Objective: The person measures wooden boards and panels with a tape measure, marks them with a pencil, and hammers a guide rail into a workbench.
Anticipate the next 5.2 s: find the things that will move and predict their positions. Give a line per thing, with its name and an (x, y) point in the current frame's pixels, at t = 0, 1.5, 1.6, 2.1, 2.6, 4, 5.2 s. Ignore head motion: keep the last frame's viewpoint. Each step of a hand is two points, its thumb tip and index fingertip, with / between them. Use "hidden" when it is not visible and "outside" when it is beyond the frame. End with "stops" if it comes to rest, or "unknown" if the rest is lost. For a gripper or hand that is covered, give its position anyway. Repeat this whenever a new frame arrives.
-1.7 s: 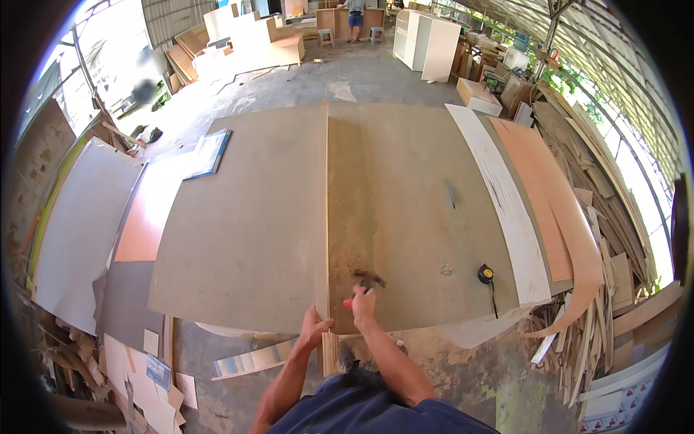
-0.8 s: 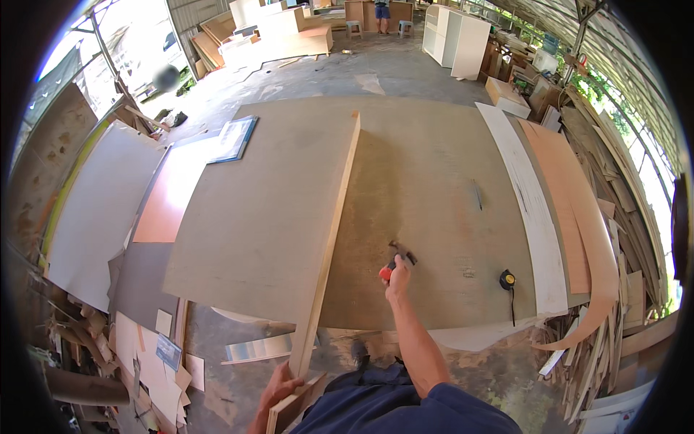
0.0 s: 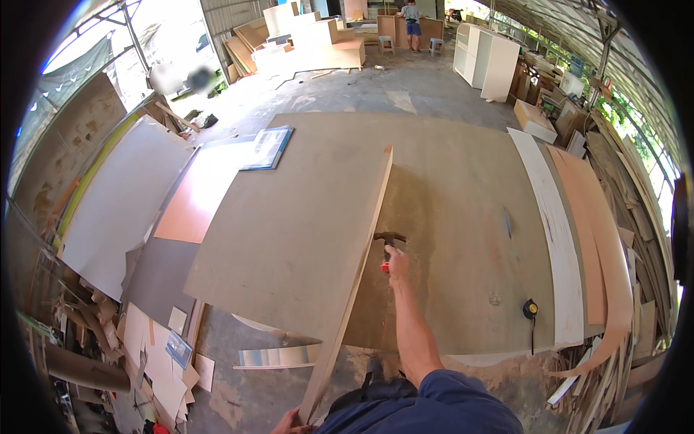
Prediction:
claw hammer with black and red handle: (388, 247) (480, 320) (479, 321) (478, 322) (482, 324) (408, 281) (362, 263)
long T-shaped wooden guide rail: (361, 260) (363, 231) (366, 232) (368, 229) (369, 232) (356, 251) (339, 240)
left hand: (312, 426)/(311, 408) (342, 357)/(332, 321) (343, 358)/(333, 321) (348, 354)/(327, 323) (348, 353)/(334, 328) (328, 351)/(335, 341) (322, 347)/(329, 340)
right hand: (397, 245)/(392, 251) (475, 328)/(481, 327) (474, 329)/(481, 326) (471, 336)/(484, 330) (476, 338)/(488, 334) (406, 281)/(399, 288) (363, 261)/(360, 268)

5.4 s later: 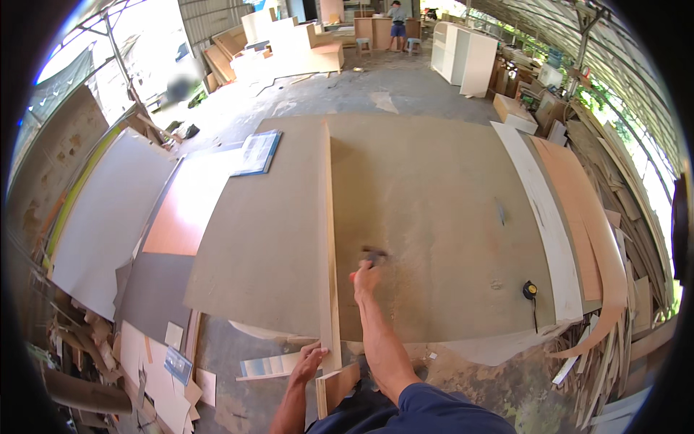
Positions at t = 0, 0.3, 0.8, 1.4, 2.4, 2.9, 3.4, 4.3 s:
claw hammer with black and red handle: (370, 261) (365, 273) (420, 295) (430, 301) (423, 298) (421, 294) (416, 292) (473, 273)
long T-shaped wooden guide rail: (327, 241) (318, 242) (314, 234) (313, 236) (309, 227) (307, 217) (308, 220) (306, 226)
left hand: (322, 351)/(329, 344) (322, 351)/(327, 343) (325, 354)/(307, 333) (323, 344)/(297, 324) (319, 311)/(289, 291) (314, 297)/(287, 277) (315, 298)/(292, 275) (338, 309)/(315, 296)
right hand: (357, 259)/(354, 266) (364, 277)/(363, 284) (419, 306)/(419, 312) (417, 304)/(419, 310) (422, 305)/(422, 311) (422, 308)/(423, 314) (421, 313)/(429, 316) (519, 309)/(533, 300)

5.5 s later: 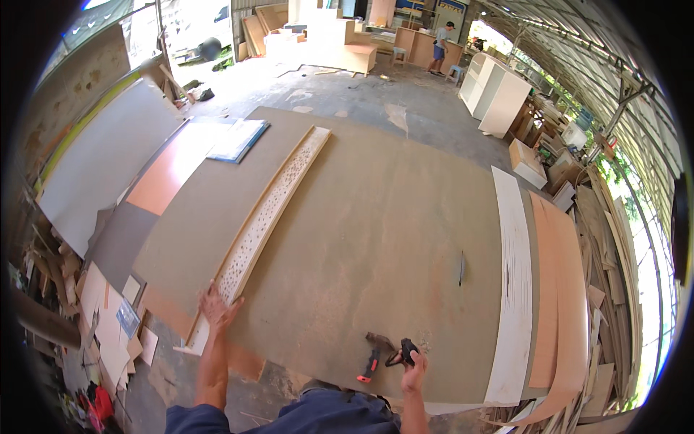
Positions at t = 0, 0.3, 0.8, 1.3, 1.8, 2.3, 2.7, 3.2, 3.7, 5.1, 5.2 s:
black and yellow tape measure: (409, 352) (415, 355) (411, 344) (378, 327) (451, 331) (508, 322) (478, 303) (505, 292) (501, 287) (492, 290) (492, 289)
long T-shaped wooden guide rail: (258, 226) (258, 216) (235, 208) (235, 213) (235, 213) (235, 213) (235, 213) (235, 213) (235, 213) (220, 200) (219, 198)
left hand: (242, 302)/(211, 283) (230, 299)/(201, 280) (207, 289)/(182, 272) (354, 321)/(357, 315) (351, 312)/(348, 307) (275, 267)/(276, 268) (345, 274)/(346, 276) (345, 257)/(347, 260) (333, 247)/(335, 250) (173, 283)/(163, 281) (174, 282)/(164, 283)
right hand: (416, 353)/(408, 348) (422, 357)/(416, 352) (416, 348)/(410, 342) (366, 334)/(374, 319) (433, 336)/(440, 326) (492, 324)/(491, 321) (467, 308)/(466, 302) (497, 300)/(497, 294) (489, 293)/(489, 290) stops

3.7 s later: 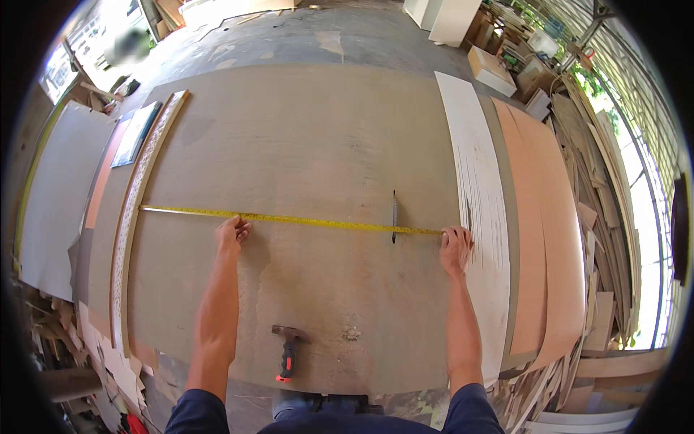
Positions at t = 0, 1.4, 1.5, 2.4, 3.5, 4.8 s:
left hand: (235, 216)/(239, 219) (122, 300)/(114, 302) stops

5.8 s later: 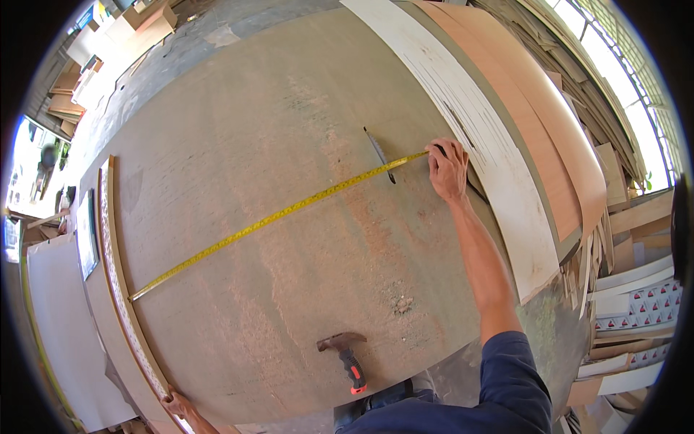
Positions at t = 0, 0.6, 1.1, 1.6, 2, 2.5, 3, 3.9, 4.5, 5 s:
claw hammer with black and red handle: (348, 359) (348, 359) (348, 359) (348, 359) (348, 359) (348, 359) (348, 359) (375, 318) (285, 385) (194, 401)
black and yellow tape measure: (440, 150) (440, 150) (442, 152) (441, 164) (490, 217) (425, 336) outside (148, 396) (148, 403) (148, 403)
long T-shaped wooden guide rail: (119, 295) (119, 294) (118, 293) (140, 331) (140, 331) (140, 331) (140, 331) (140, 331) (137, 317) (139, 316)
right hand: (433, 156)/(430, 150) (433, 157)/(430, 150) (433, 158)/(430, 151) (443, 168)/(440, 158) (487, 206)/(483, 197) (427, 314)/(427, 308) (304, 408)/(310, 403) (373, 325)/(397, 314) (291, 374)/(294, 371) (205, 406)/(212, 395)

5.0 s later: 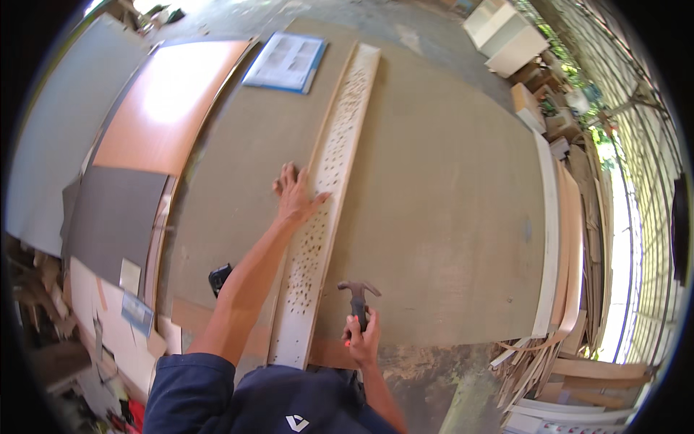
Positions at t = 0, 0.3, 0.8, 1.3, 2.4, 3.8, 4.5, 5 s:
claw hammer with black and red handle: (359, 305) (339, 292) (310, 277) (311, 269) (363, 158) (359, 102) (295, 191) (268, 236)
long T-shaped wooden guide rail: (330, 184) (330, 193) (331, 195) hidden (335, 181) (344, 163) (331, 173) (331, 173)
right hand: (351, 316)/(359, 308) (336, 302)/(348, 290) (319, 295)/(325, 282) (313, 289)/(321, 280) (356, 173)/(363, 178) (355, 114)/(366, 116) (287, 200)/(300, 198) (263, 250)/(273, 239)

